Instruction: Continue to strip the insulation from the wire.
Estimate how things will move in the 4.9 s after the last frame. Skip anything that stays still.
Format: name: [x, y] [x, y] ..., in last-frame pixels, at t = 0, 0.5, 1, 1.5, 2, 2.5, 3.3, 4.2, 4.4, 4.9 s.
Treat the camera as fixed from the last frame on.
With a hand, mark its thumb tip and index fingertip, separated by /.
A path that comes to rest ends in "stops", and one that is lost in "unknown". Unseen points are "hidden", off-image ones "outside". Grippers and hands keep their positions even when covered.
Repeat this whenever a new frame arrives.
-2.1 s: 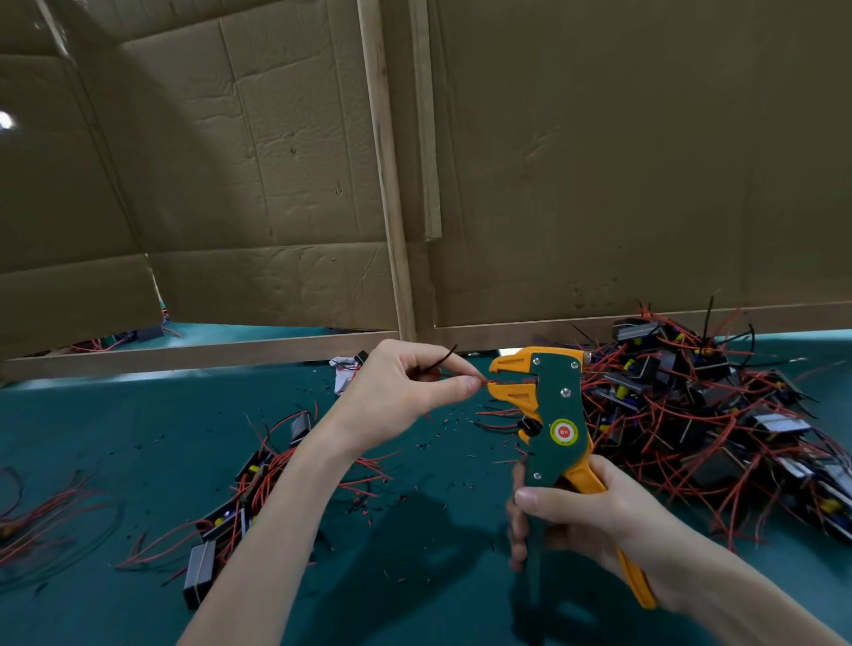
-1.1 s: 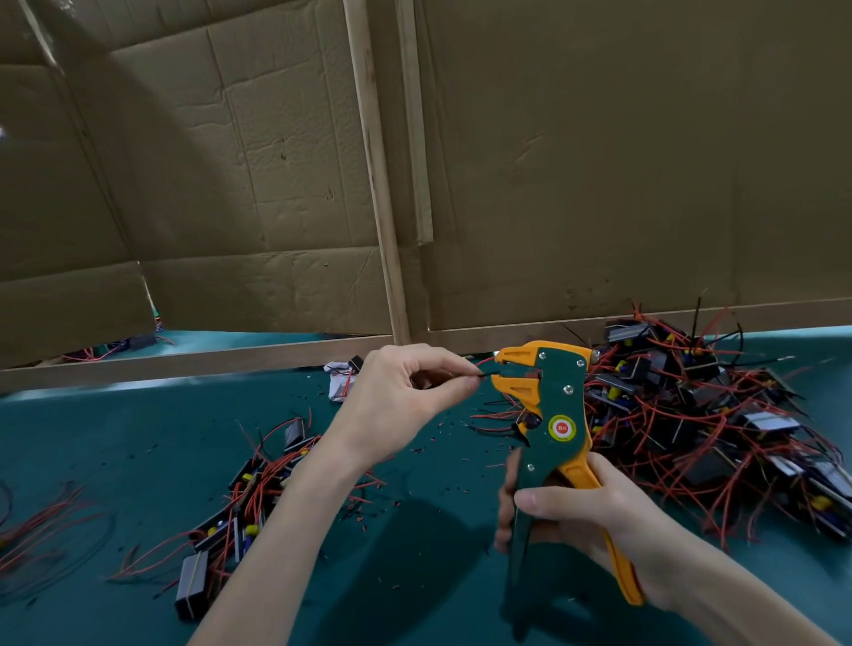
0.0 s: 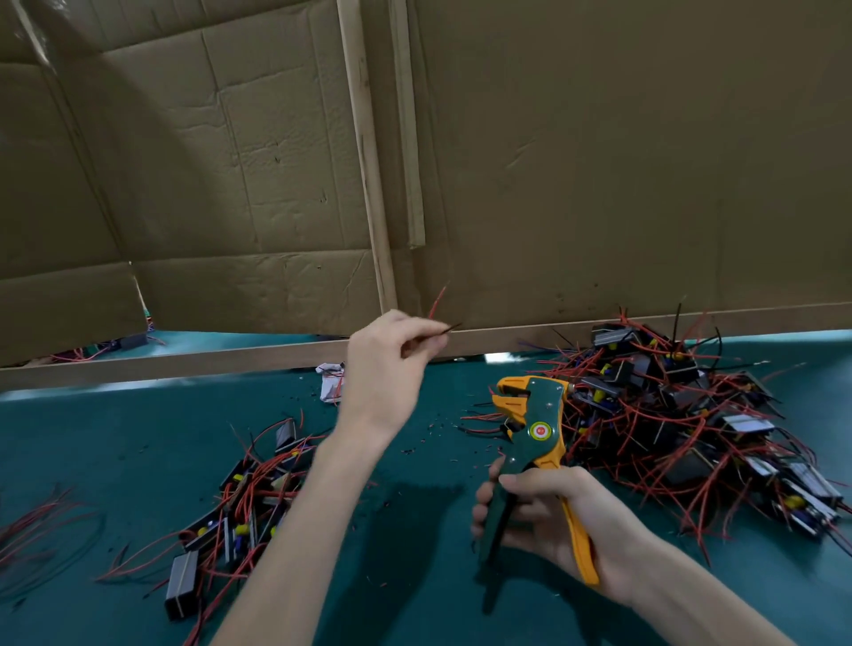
green and yellow wire stripper: [538, 441] [541, 460] [542, 442] [553, 432] [541, 435] [538, 443] [536, 456] stops
black module with red wires: hidden hidden hidden [376, 389] [397, 444] [409, 452] [396, 457] [401, 448] [400, 454] [399, 460]
left hand: [440, 339]/[447, 326] [579, 394]/[611, 390] [327, 437]/[332, 435] [377, 347]/[391, 329] [427, 369]/[433, 363] [463, 383]/[462, 386] [455, 398]/[458, 404] [461, 386]/[464, 390] [463, 389]/[469, 394] [459, 400]/[466, 406]
right hand: [489, 508]/[481, 491] [501, 499]/[476, 471] [496, 496]/[476, 472] [502, 484]/[486, 460] [495, 502]/[479, 472] [491, 523]/[480, 494] [482, 543]/[497, 506] [485, 524]/[477, 501] [487, 527]/[474, 503] [467, 513]/[492, 523]

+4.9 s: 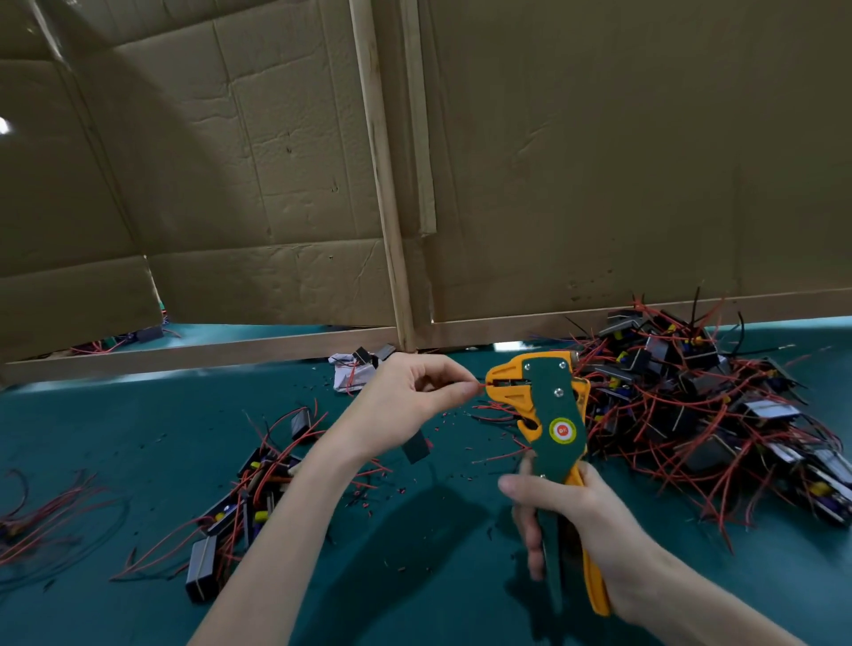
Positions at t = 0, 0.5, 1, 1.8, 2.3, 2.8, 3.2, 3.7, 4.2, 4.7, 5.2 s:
black module with red wires: [415, 446] [523, 376] [624, 310] [592, 340] stops
black module with red wires: hidden hidden hidden hidden hidden [434, 399] [432, 408] [446, 425] [425, 435] [415, 443] [439, 453]
left hand: [475, 386]/[482, 392] [462, 316]/[471, 310] [614, 361]/[690, 354] [305, 422]/[327, 414] [346, 396]/[354, 388] [418, 392]/[445, 379] [434, 368]/[450, 382] [466, 364]/[479, 359] [474, 381]/[472, 381] [470, 392]/[471, 396] [451, 389]/[464, 400]
right hand: [485, 499]/[511, 508] [510, 496]/[496, 484] [518, 498]/[489, 483] [510, 500]/[495, 495] [514, 492]/[499, 488] [516, 489]/[501, 483] [517, 490]/[500, 484] [509, 503]/[491, 480] [506, 513]/[490, 487] [510, 526]/[495, 504] [496, 505]/[529, 530]

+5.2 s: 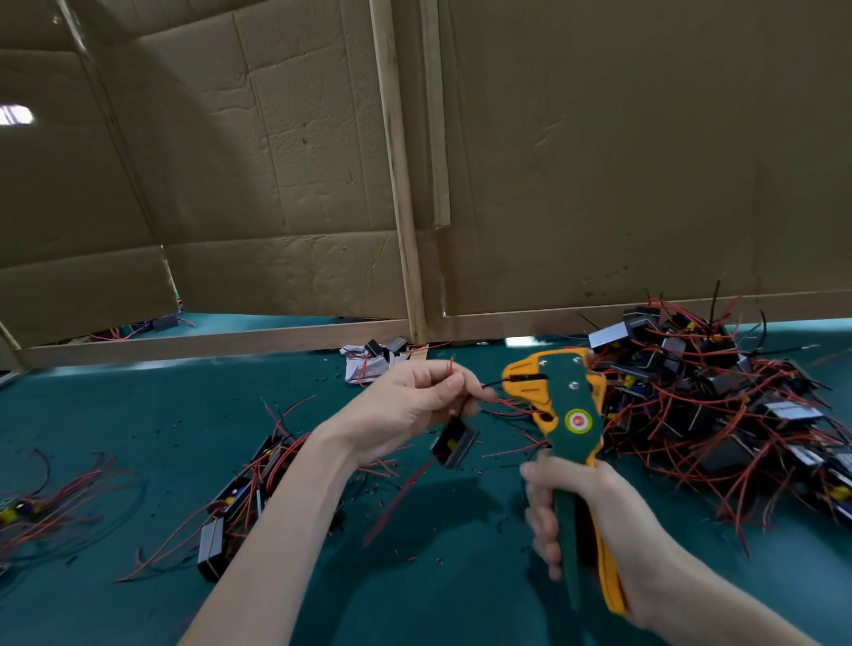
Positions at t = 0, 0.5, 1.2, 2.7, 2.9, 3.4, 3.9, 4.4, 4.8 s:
green and yellow wire stripper: [576, 430] [578, 418] [575, 423] [554, 436] [562, 430] [583, 456] [573, 430] [566, 432] [579, 419]
black module with red wires: [454, 444] [429, 432] [432, 417] [418, 427] [494, 390] [674, 304] [669, 321] stops
left hand: [467, 381]/[479, 392] [466, 387]/[471, 374] [491, 377]/[489, 379] [470, 391]/[470, 396] [454, 362]/[459, 366] [643, 285]/[643, 265] [390, 401]/[414, 394] [379, 440]/[377, 427] [455, 358]/[450, 359]
right hand: [511, 496]/[543, 522] [532, 470]/[517, 466] [537, 507]/[515, 484] [505, 506]/[502, 501] [511, 498]/[500, 482] [526, 497]/[514, 491] [535, 473]/[519, 467] [529, 478]/[511, 472] [538, 464]/[518, 456]

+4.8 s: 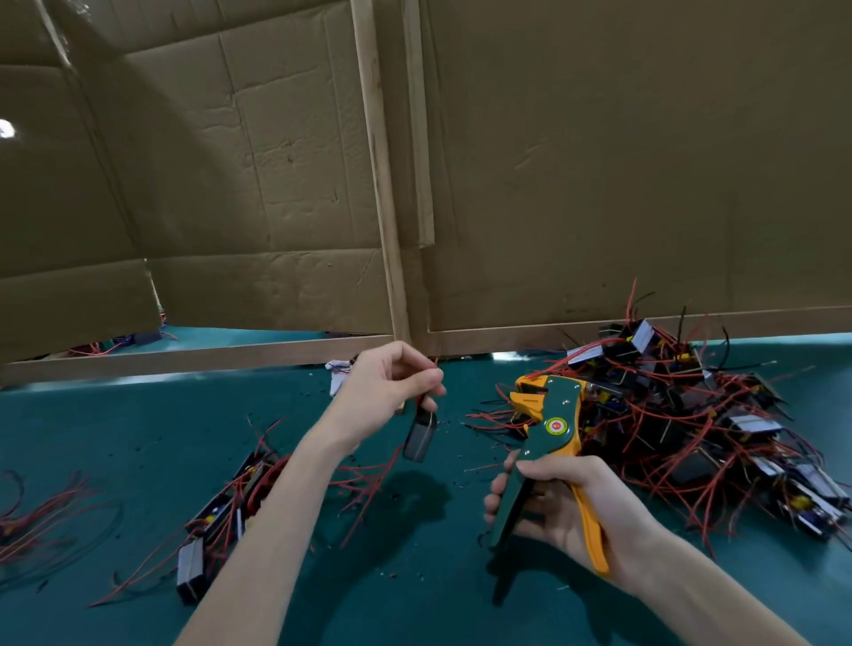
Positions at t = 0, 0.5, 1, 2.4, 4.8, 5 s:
green and yellow wire stripper: [554, 434] [548, 442] [541, 442] [543, 441] [541, 452] [543, 449]
black module with red wires: [419, 437] [428, 463] [416, 435] [423, 424] [661, 345] [661, 345]
left hand: [436, 375]/[431, 376] [442, 428]/[439, 417] [465, 387]/[467, 396] [455, 387]/[465, 377] [518, 377]/[585, 379] [371, 430]/[396, 435]
right hand: [515, 479]/[496, 472] [510, 487]/[492, 482] [497, 511]/[484, 500] [498, 510]/[485, 492] [491, 489]/[483, 471] [488, 516]/[480, 495]

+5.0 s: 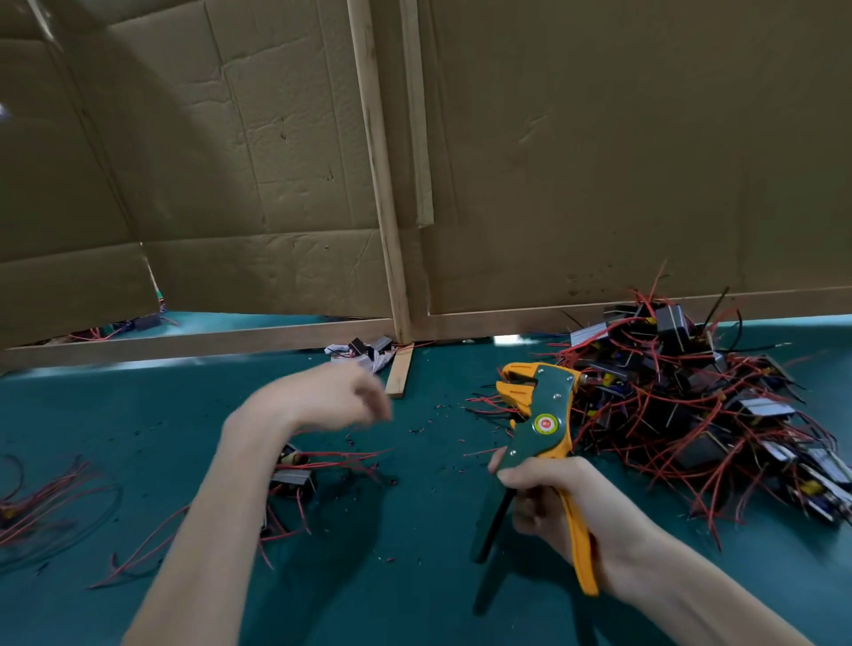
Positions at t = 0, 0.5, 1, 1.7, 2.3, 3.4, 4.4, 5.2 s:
green and yellow wire stripper: [545, 433] [553, 429] [564, 423] [569, 422] [566, 417] [545, 423] [545, 425] [552, 418]
black module with red wires: hidden hidden [437, 445] [414, 461] [442, 437] [425, 398] [426, 410] [416, 400]
black module with red wires: hidden hidden [401, 421] [377, 433] stops
left hand: [368, 414]/[395, 419] [324, 471]/[329, 462] [382, 371]/[387, 376] [353, 383]/[390, 326] [448, 443]/[438, 424] [448, 352]/[434, 351] [455, 364]/[459, 364] [423, 353]/[434, 357]
right hand: [486, 501]/[479, 480] [506, 476]/[496, 469] [513, 463]/[495, 453] [515, 456]/[501, 445] [519, 465]/[504, 449] [506, 490]/[488, 471] [502, 496]/[486, 477] [503, 485]/[490, 463]

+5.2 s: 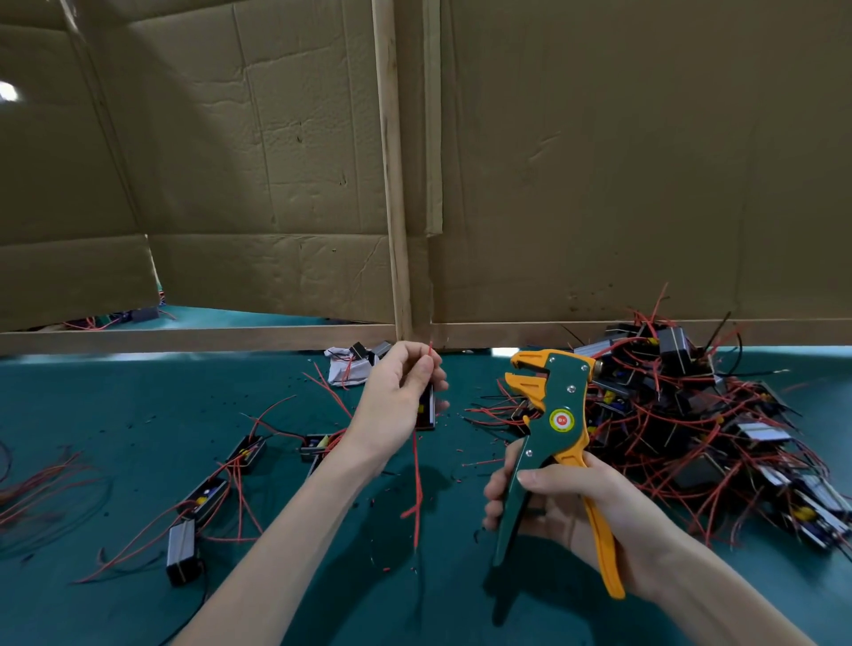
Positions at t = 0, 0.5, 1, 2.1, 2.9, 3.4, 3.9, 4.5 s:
green and yellow wire stripper: [559, 429] [563, 429] [555, 444] [545, 446] [553, 439] [564, 463] [559, 441] [575, 438]
black module with red wires: [423, 405] [433, 406] [428, 420] [413, 425] [404, 362] [688, 355] [674, 487] [674, 487]
black module with red wires: [383, 435] [383, 435] [383, 435] [383, 435] [383, 435] [383, 435] [382, 436] [409, 440]
left hand: [430, 359]/[441, 363] [464, 365]/[469, 370] [475, 384]/[475, 397] [469, 389]/[476, 398] [425, 310]/[439, 308] [693, 300]/[656, 260] [364, 420]/[378, 405] [370, 399]/[402, 412]
right hand: [509, 493]/[495, 472] [515, 496]/[499, 477] [508, 515]/[502, 503] [497, 524]/[490, 508] [497, 499]/[487, 480] outside [513, 480]/[500, 475] [524, 468]/[510, 465]

